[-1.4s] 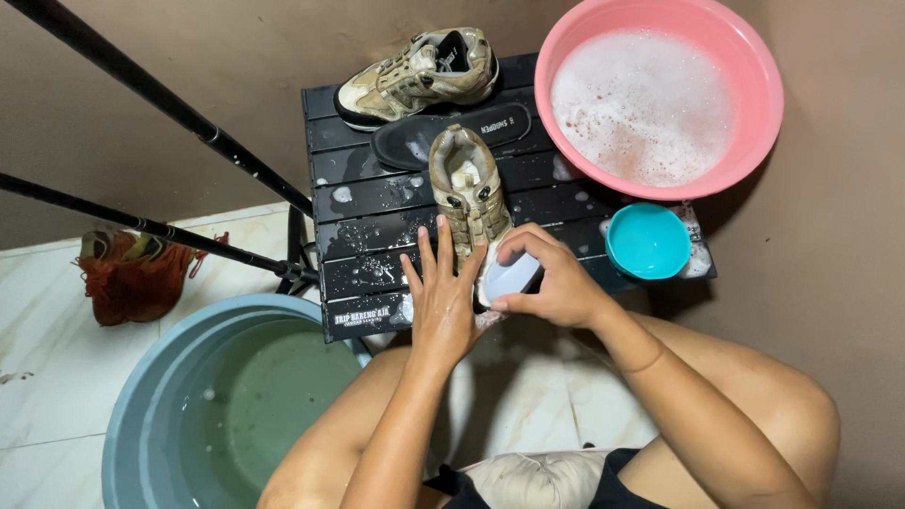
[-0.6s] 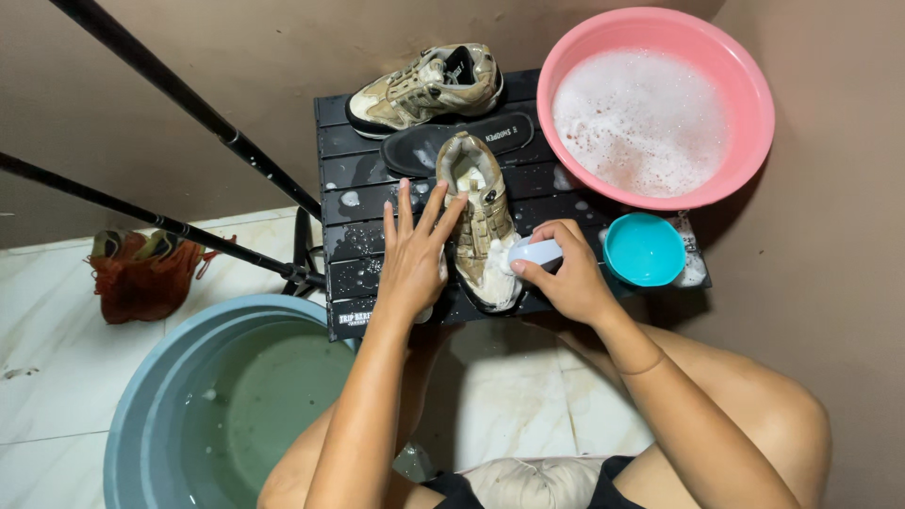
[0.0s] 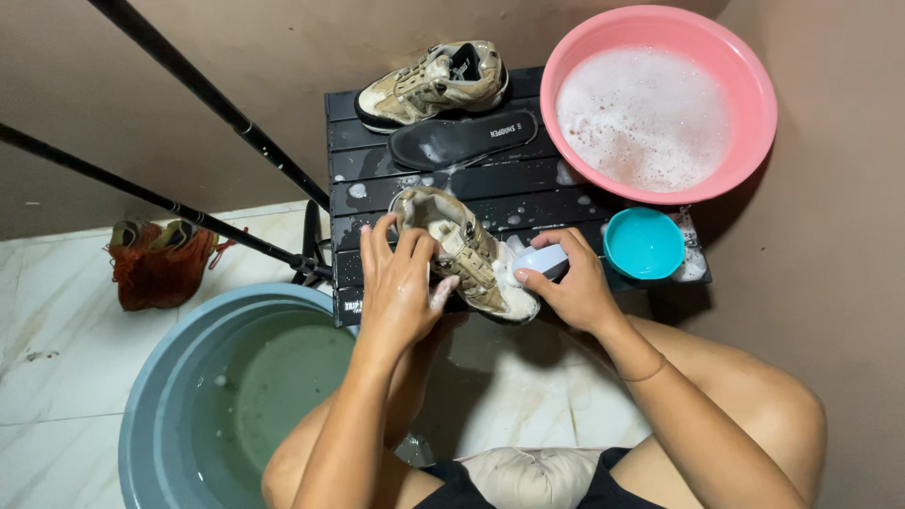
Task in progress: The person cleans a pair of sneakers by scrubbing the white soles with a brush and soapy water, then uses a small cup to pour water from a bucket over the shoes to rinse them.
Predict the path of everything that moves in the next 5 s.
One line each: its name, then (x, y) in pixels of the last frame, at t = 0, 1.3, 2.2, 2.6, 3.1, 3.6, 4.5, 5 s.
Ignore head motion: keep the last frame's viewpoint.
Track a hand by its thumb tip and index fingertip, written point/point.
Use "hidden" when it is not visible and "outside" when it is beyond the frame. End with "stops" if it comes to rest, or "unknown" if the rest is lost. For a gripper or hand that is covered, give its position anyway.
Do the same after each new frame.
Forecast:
pale blue scrub brush: (540, 262) (531, 258) (516, 276) (514, 284) (515, 281) (528, 272) (519, 284) (514, 290)
left hand: (455, 283)/(437, 262) (495, 334)/(476, 247) (500, 333)/(480, 244) (504, 326)/(480, 245) (495, 329)/(484, 244) (509, 329)/(483, 242) stops
right hand: (516, 273)/(536, 246) (512, 272)/(534, 249) (498, 296)/(514, 267) (497, 306)/(511, 274) (496, 303)/(515, 274) (512, 292)/(527, 264) (502, 309)/(517, 275) (497, 320)/(511, 285)

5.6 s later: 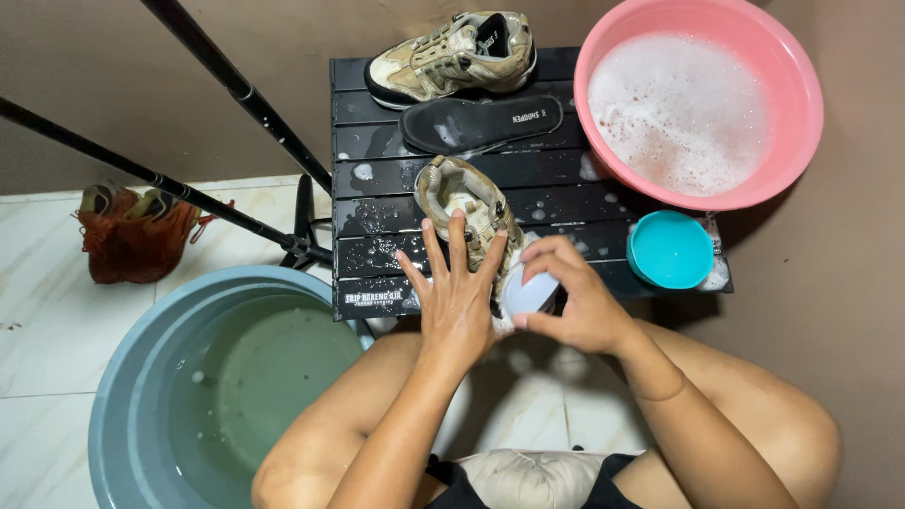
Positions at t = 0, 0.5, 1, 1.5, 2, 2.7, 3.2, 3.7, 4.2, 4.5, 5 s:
pale blue scrub brush: (530, 288) (530, 292) (528, 291) (525, 292) (535, 274) (556, 253) (547, 260) (544, 265) (537, 290) (549, 274) (545, 284)
right hand: (512, 321)/(526, 283) (511, 324)/(523, 285) (507, 321)/(524, 284) (507, 317)/(525, 283) (514, 298)/(534, 270) (535, 268)/(559, 245) (527, 278)/(547, 252) (527, 289)/(544, 260) (523, 320)/(532, 282) (535, 299)/(546, 266) (530, 314)/(538, 276)

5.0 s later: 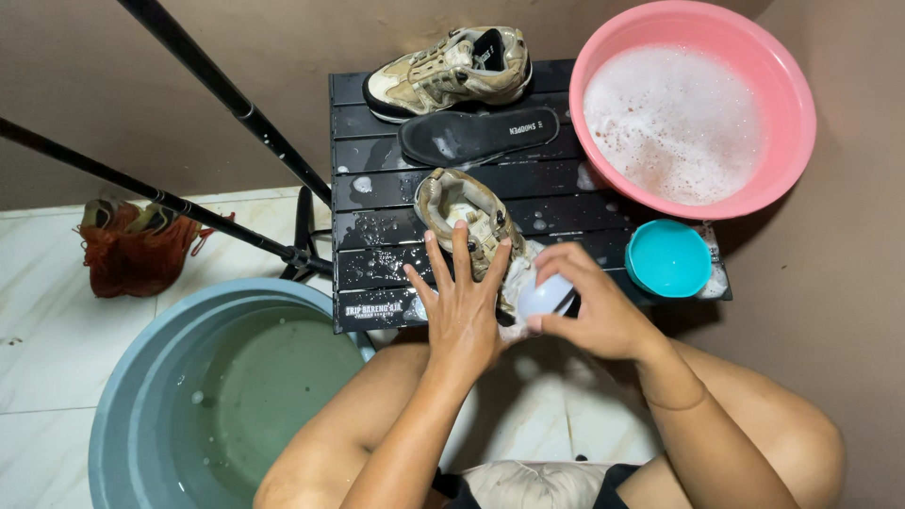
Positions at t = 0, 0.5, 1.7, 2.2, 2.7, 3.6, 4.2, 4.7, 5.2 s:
beige sneaker: (482, 249) (483, 251) (487, 246) (487, 247) (487, 247) (473, 265) (476, 270) (479, 259) (472, 260)
pale blue scrub brush: (544, 294) (541, 313) (565, 265) (568, 264) (563, 282) (655, 158) (564, 264) (554, 258) (559, 247)
left hand: (527, 333)/(506, 242) (510, 332)/(508, 240) (537, 336)/(506, 243) (535, 338)/(507, 242) (534, 337)/(507, 243) (486, 305)/(481, 273) (504, 287)/(497, 271) (507, 284)/(505, 277) (506, 280)/(495, 278)
right hand: (530, 324)/(538, 287) (528, 344)/(538, 306) (538, 286)/(568, 254) (544, 285)/(570, 255) (544, 312)/(562, 275) (630, 170)/(663, 148) (540, 280)/(570, 260) (532, 280)/(559, 259) (534, 267)/(563, 247)

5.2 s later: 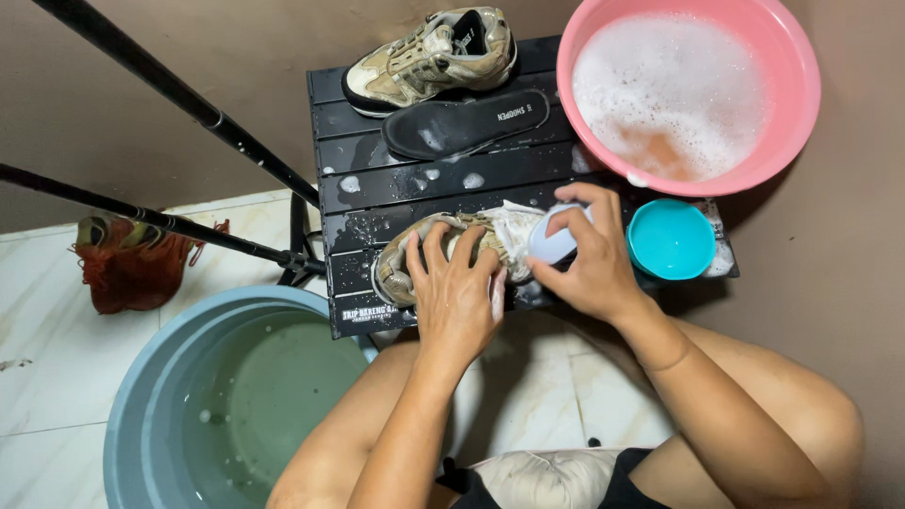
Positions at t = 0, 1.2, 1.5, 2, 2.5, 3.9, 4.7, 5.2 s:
pale blue scrub brush: (554, 236) (527, 283) (534, 267) (536, 253) (547, 232) (533, 252) (545, 245) (527, 279)
right hand: (530, 258)/(558, 236) (511, 319)/(523, 291) (519, 298)/(535, 267) (517, 286)/(536, 249) (523, 252)/(552, 222) (510, 277)/(537, 251) (526, 278)/(545, 243) (510, 312)/(526, 283)

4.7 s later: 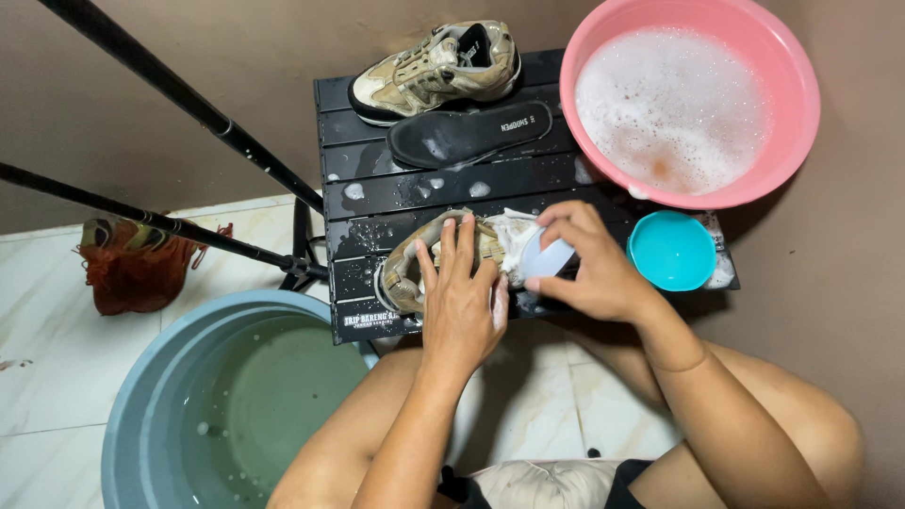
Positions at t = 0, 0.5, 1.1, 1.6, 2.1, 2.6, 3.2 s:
pale blue scrub brush: (546, 254) (527, 288) (545, 258) (565, 246) (557, 257) (558, 249) (541, 288)
left hand: (503, 282)/(494, 281) (499, 276)/(489, 275) (498, 274)/(489, 274) (489, 284)/(473, 269) (494, 298)/(470, 296) (487, 293)/(480, 281) (489, 294)/(482, 274)
right hand: (527, 288)/(546, 253) (511, 321)/(527, 292) (524, 283)/(544, 260) (540, 266)/(566, 243) (534, 281)/(560, 258) (533, 273)/(561, 253) (521, 312)/(548, 289)

